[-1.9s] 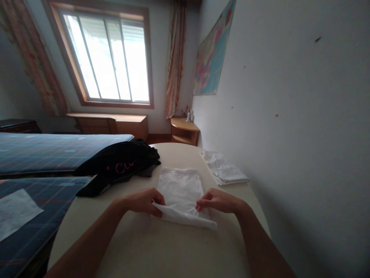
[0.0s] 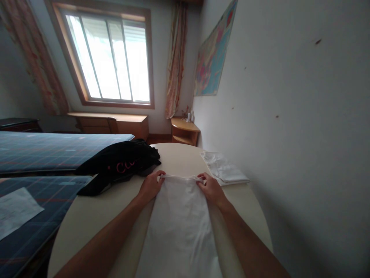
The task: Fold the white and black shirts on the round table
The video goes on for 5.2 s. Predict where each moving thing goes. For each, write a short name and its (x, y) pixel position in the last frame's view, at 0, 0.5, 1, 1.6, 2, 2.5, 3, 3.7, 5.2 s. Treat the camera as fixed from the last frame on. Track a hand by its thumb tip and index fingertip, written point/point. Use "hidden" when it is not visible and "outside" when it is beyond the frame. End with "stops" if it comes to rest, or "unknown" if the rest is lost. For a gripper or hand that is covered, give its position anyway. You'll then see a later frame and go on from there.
white shirt: (180, 224) (182, 202) (182, 206) (182, 212) (180, 188) (179, 189) (179, 197) (179, 201) (182, 201)
left hand: (164, 178)/(166, 175) (166, 167)/(164, 165) (164, 187)/(162, 183) (155, 227)/(161, 219) (163, 196)/(165, 193) (162, 195)/(162, 192) (158, 180)/(161, 175) (162, 184)/(165, 180) (165, 186)/(169, 181)
right hand: (198, 182)/(198, 178) (199, 172)/(200, 167) (204, 184)/(205, 179) (208, 225)/(204, 218) (197, 193)/(198, 191) (198, 200)/(198, 198) (202, 199)/(199, 200) (200, 188)/(197, 184) (202, 188)/(195, 183)

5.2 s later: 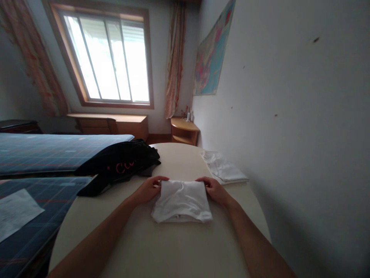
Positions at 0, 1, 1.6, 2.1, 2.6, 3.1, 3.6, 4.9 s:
white shirt: (182, 201) (179, 199) (180, 216) (187, 212) (194, 202) (205, 168) (221, 163) (225, 167)
left hand: (165, 186)/(169, 181) (176, 195)/(176, 181) (166, 186)/(169, 178) (173, 186)/(175, 179) (184, 202)/(185, 185) (184, 201)/(182, 185) unknown
right hand: (202, 187)/(195, 183) (179, 196)/(180, 182) (185, 191)/(190, 194) (191, 188)/(194, 190) (199, 184)/(194, 180) (206, 155)/(202, 151) (223, 155)/(221, 151) (191, 186)/(191, 178)

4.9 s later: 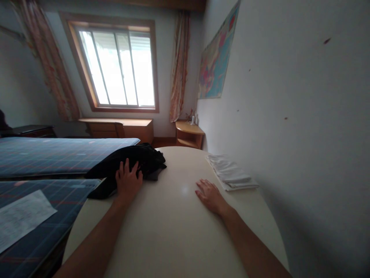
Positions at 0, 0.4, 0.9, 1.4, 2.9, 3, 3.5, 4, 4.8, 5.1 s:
black shirt with pink lettering: (125, 164) (129, 165) (153, 173) (182, 199) (164, 200) (164, 199) (167, 200) (173, 199) (172, 194) (171, 191)
left hand: (140, 171)/(138, 162) (150, 172)/(153, 160) (173, 194)/(174, 173) (195, 211)/(193, 211) (168, 181)/(167, 184) (164, 175)/(165, 174) (161, 173)/(161, 173) (163, 181)/(157, 165) (162, 187)/(157, 174) (159, 174)/(154, 169)
right hand: (197, 191)/(197, 183) (197, 192)/(196, 181) (200, 184)/(199, 188) (208, 176)/(210, 171) (203, 185)/(200, 176) (198, 193)/(197, 176) (203, 183)/(201, 181) (207, 185)/(210, 178) (197, 204)/(195, 191) (198, 189)/(197, 189)

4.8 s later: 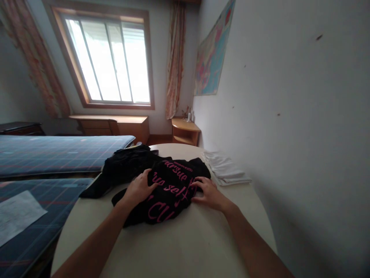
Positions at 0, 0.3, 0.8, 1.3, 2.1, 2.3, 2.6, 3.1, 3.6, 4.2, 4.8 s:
black shirt with pink lettering: (168, 190) (167, 187) (168, 186) (167, 184) (168, 185) (169, 185) (169, 185) (176, 180) stops
left hand: (158, 183)/(153, 170) (154, 171)/(149, 165) (152, 178)/(153, 166) (150, 170)/(147, 163) (148, 175)/(151, 166) (149, 175)/(152, 167) (156, 180)/(161, 172) (167, 185)/(167, 173) (168, 185)/(168, 175) (168, 185)/(169, 175) (160, 185)/(167, 173)
right hand: (193, 199)/(191, 187) (194, 185)/(193, 184) (197, 187)/(193, 182) (199, 182)/(196, 176) (194, 194)/(193, 192) (198, 178)/(196, 175) (191, 161)/(185, 157) (212, 161)/(210, 156) (243, 167)/(242, 163) (241, 166)/(241, 164) (208, 172)/(209, 169)

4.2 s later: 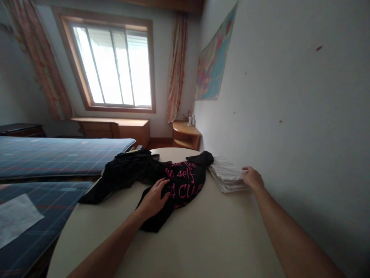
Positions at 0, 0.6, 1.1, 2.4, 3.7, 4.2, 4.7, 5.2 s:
black shirt with pink lettering: (179, 185) (178, 186) (172, 185) (170, 178) (176, 182) (177, 185) (178, 180) (179, 185)
left hand: (168, 192)/(170, 181) (161, 192)/(168, 179) (151, 180)/(150, 176) (146, 173)/(149, 171) (144, 175)/(144, 166) (161, 193)/(161, 176) (150, 176)/(150, 177) (154, 182)/(155, 175)
right hand: (243, 173)/(243, 171) (210, 178)/(211, 175) (197, 188)/(193, 187) (192, 190)/(194, 185) (215, 177)/(220, 168) (204, 183)/(201, 178) (222, 174)/(223, 173) (217, 173)/(213, 180)

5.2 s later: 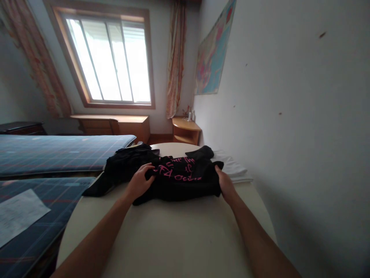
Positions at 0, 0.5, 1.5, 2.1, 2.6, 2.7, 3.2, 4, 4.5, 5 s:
black shirt with pink lettering: (179, 178) (182, 178) (185, 176) (185, 176) (186, 176) (186, 176) (184, 173) (182, 173) (181, 193) (180, 214)
left hand: (155, 175)/(155, 169) (140, 170)/(141, 162) (142, 168)/(143, 168) (140, 167)/(140, 165) (160, 177)/(161, 166) (171, 187)/(174, 176) (169, 187)/(169, 184) (165, 187)/(163, 185) (129, 240)/(132, 235) (156, 211)/(162, 202)

